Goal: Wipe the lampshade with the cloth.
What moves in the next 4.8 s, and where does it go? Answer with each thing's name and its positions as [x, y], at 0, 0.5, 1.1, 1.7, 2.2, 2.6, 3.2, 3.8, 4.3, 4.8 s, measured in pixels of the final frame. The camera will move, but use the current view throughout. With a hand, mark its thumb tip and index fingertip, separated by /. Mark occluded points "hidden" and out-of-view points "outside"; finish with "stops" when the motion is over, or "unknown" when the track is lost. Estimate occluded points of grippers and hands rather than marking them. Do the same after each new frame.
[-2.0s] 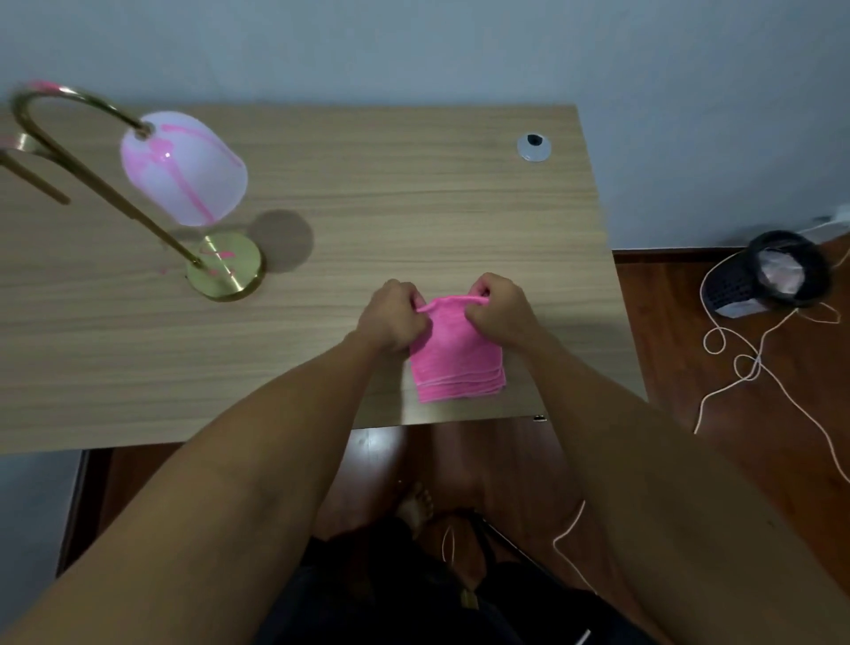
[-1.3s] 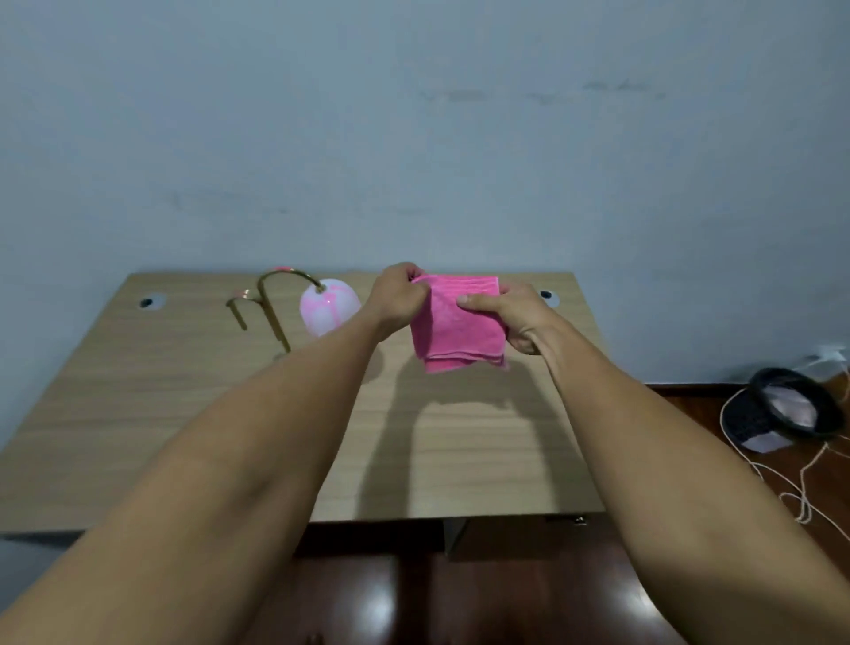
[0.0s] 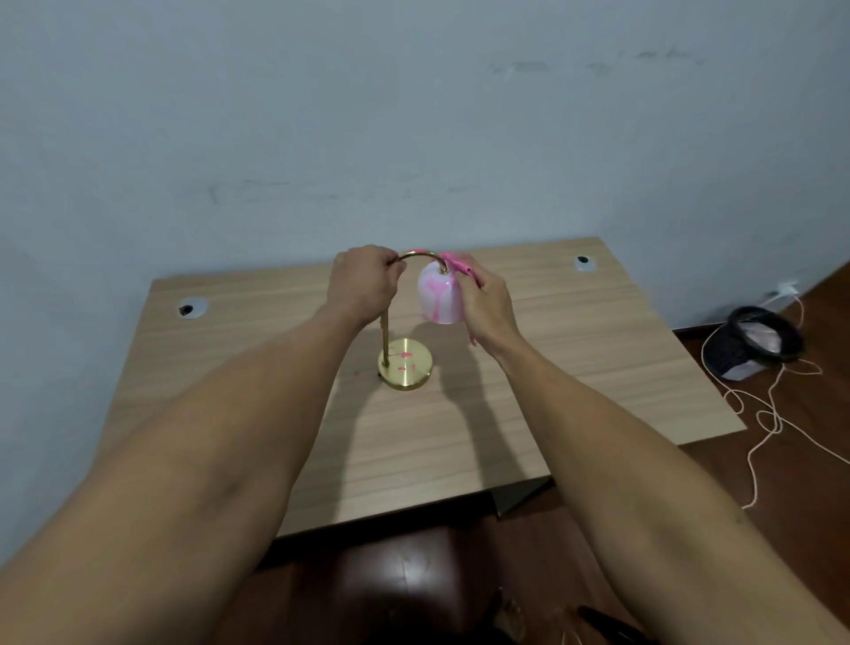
pink cloth: [462, 269] [463, 275] [462, 267] [472, 284] [469, 288] [469, 295] [464, 304] [461, 284] [460, 293] [459, 297]
right hand: [456, 271]/[440, 258] [465, 282]/[448, 262] [463, 272]/[448, 260] [459, 303]/[457, 272] [468, 297]/[466, 264] [464, 303]/[474, 267] [438, 336]/[457, 301] [445, 307]/[464, 277] [420, 315]/[429, 281] [441, 333]/[425, 304]

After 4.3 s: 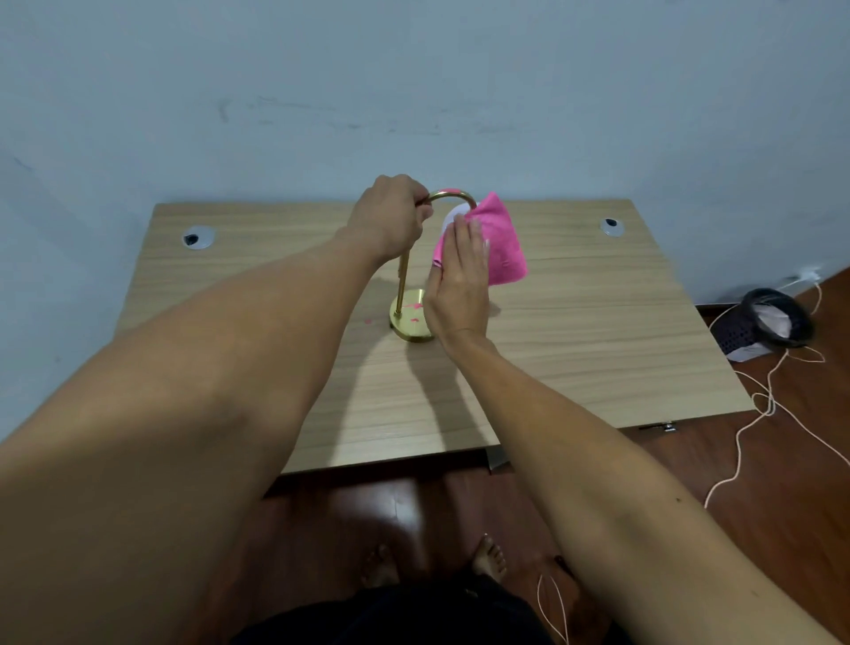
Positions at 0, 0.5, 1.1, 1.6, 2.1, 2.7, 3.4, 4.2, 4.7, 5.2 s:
pink cloth: [491, 242] [489, 247] [482, 234] [479, 243] [485, 259] [520, 293] [505, 253] [482, 278] [465, 289] [473, 285]
right hand: [446, 263]/[459, 226] [465, 285]/[451, 251] [475, 263]/[472, 223] [477, 290]/[462, 243] [463, 299]/[443, 270] [544, 264]/[533, 261] [488, 260]/[499, 242] [494, 261]/[494, 245] [487, 266]/[487, 256] [485, 265]/[487, 253]

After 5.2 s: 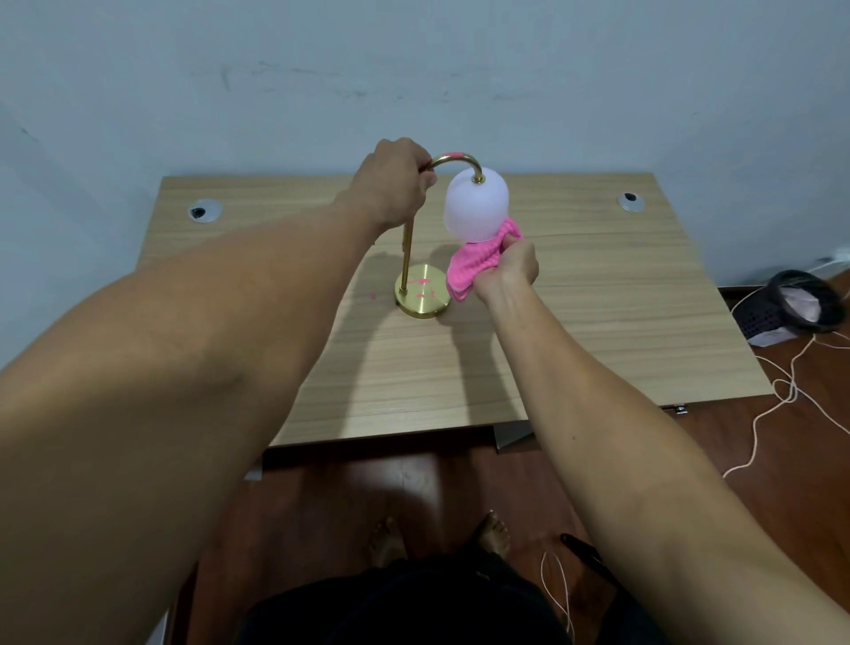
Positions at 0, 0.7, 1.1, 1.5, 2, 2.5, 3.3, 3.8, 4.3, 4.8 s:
pink cloth: [478, 258] [489, 192] [473, 214] [482, 232] [573, 261] [511, 217] [495, 218] [493, 204] [494, 238] [546, 265]
left hand: [428, 175]/[427, 190] [429, 174]/[428, 189] [426, 174]/[423, 193] [430, 175]/[427, 190] [429, 176]/[428, 192] [430, 176]/[429, 191] [431, 174]/[426, 190] [428, 177]/[423, 193] [431, 177]/[424, 192] [443, 187]/[425, 177]
right hand: [492, 238]/[493, 225] [468, 239]/[477, 196] [450, 271]/[441, 236] [480, 284]/[461, 256] [551, 258]/[546, 245] [490, 215]/[503, 186] [504, 200]/[513, 173] [447, 231]/[444, 195] [473, 285]/[457, 262] [576, 238]/[560, 234]

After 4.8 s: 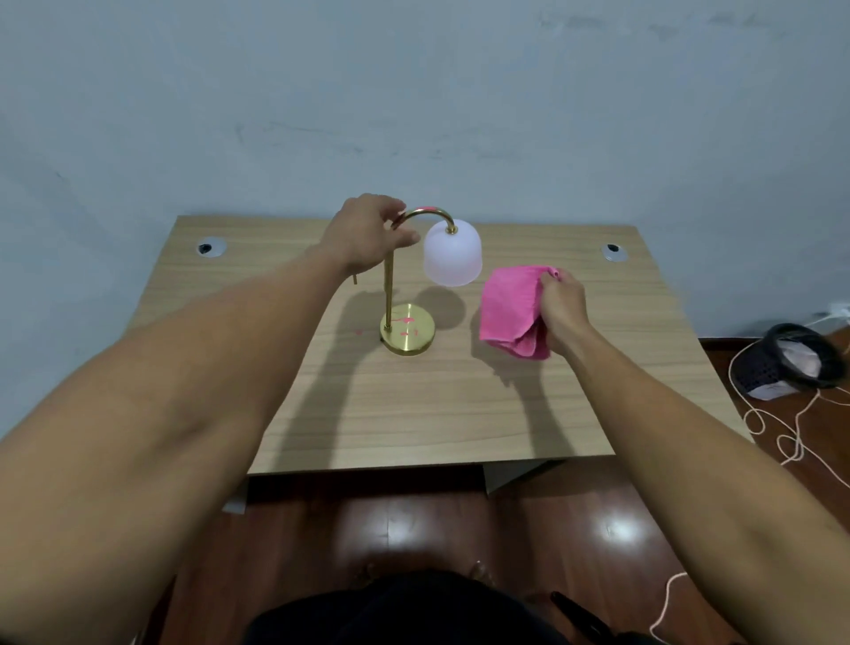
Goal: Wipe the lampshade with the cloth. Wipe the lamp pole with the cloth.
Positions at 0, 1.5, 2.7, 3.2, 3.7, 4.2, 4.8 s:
pink cloth: [515, 309] [442, 229] [447, 247] [405, 284] [405, 239] [393, 274] [450, 196]
left hand: [415, 236]/[400, 226] [355, 263]/[357, 274] stops
right hand: [543, 285]/[528, 280] [412, 239]/[416, 199] [410, 257]/[438, 209] [420, 262]/[414, 257] [415, 213]/[394, 228] [393, 247]/[373, 232] [461, 187]/[460, 179]

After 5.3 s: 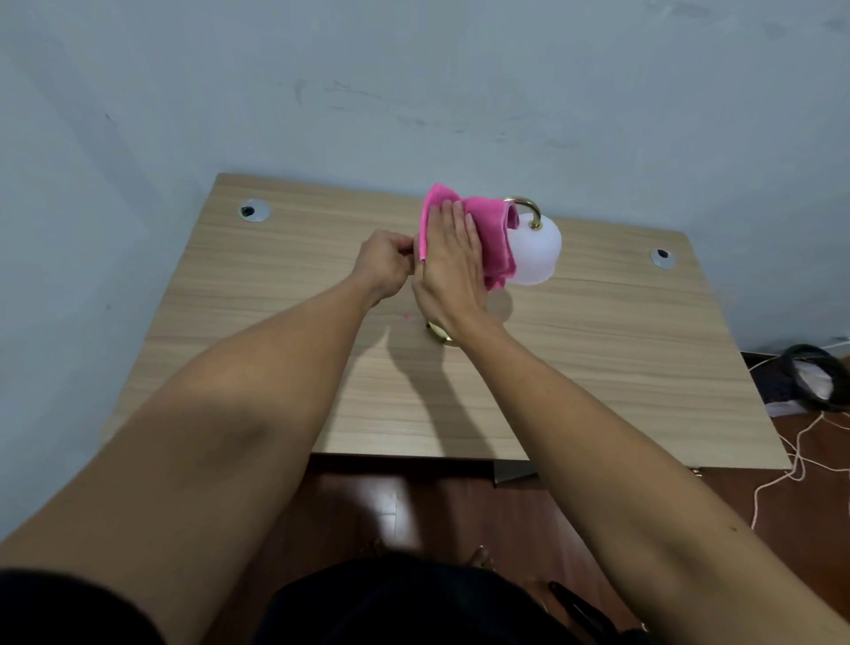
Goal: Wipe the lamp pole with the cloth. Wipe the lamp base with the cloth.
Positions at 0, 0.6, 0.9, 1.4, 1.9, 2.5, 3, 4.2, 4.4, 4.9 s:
pink cloth: [473, 234] [463, 240] [467, 243] [467, 246] [461, 241] [453, 227] [450, 231] [493, 336] [487, 314] [474, 305]
left hand: [410, 264]/[421, 272] [416, 267]/[424, 267] [415, 265]/[426, 265] [419, 262]/[430, 263] [417, 267]/[430, 263] [422, 266]/[427, 258] [424, 267]/[430, 263] [472, 266]/[464, 269] [470, 262]/[460, 270] [470, 260]/[457, 262]
right hand: [429, 255]/[442, 201] [440, 276]/[431, 230] [438, 278]/[428, 241] [442, 286]/[433, 242] [440, 282]/[432, 248] [456, 272]/[447, 235] [461, 276]/[442, 239] [512, 302]/[505, 294] [469, 303]/[465, 281] [464, 324]/[440, 306]

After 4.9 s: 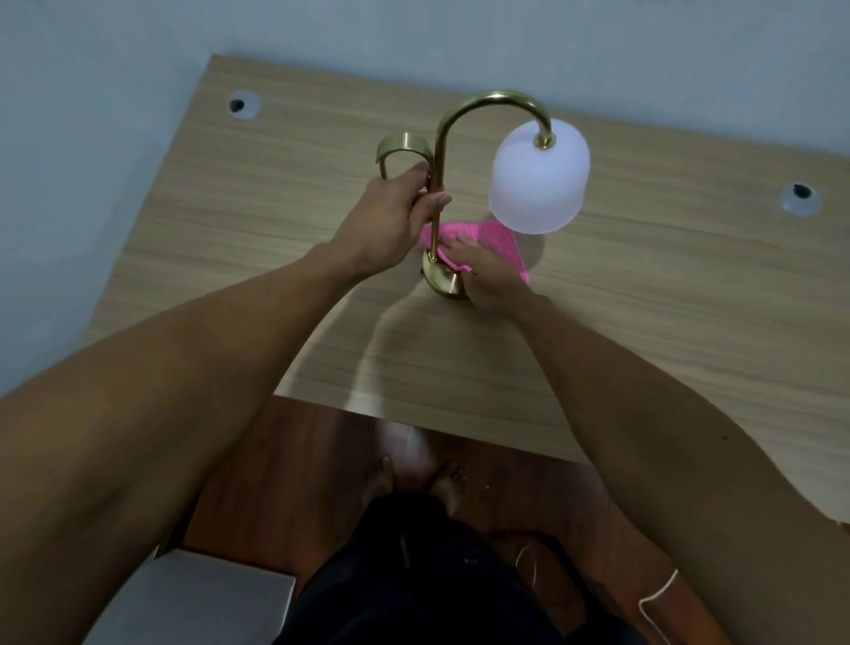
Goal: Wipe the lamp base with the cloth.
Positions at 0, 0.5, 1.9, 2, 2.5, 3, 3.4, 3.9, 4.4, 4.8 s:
pink cloth: [481, 247] [482, 279] [496, 274] [501, 259] [473, 228] [488, 262] [496, 282] [482, 290] [475, 281] [471, 263]
left hand: [443, 190]/[434, 191] [444, 192]/[435, 195] [442, 194]/[435, 195] [442, 193]/[436, 195] [441, 193]/[435, 194] [441, 192]/[435, 194] [441, 194]/[434, 199] [442, 192]/[435, 195] [434, 178]/[425, 188] [426, 159]/[419, 165]
right hand: [463, 270]/[437, 244] [460, 302]/[439, 272] [488, 297]/[459, 274] [487, 275]/[465, 250] [459, 252]/[428, 244] [460, 276]/[452, 244] [478, 298]/[460, 278] [453, 306]/[444, 283] [452, 293]/[440, 264] [447, 278]/[437, 251]

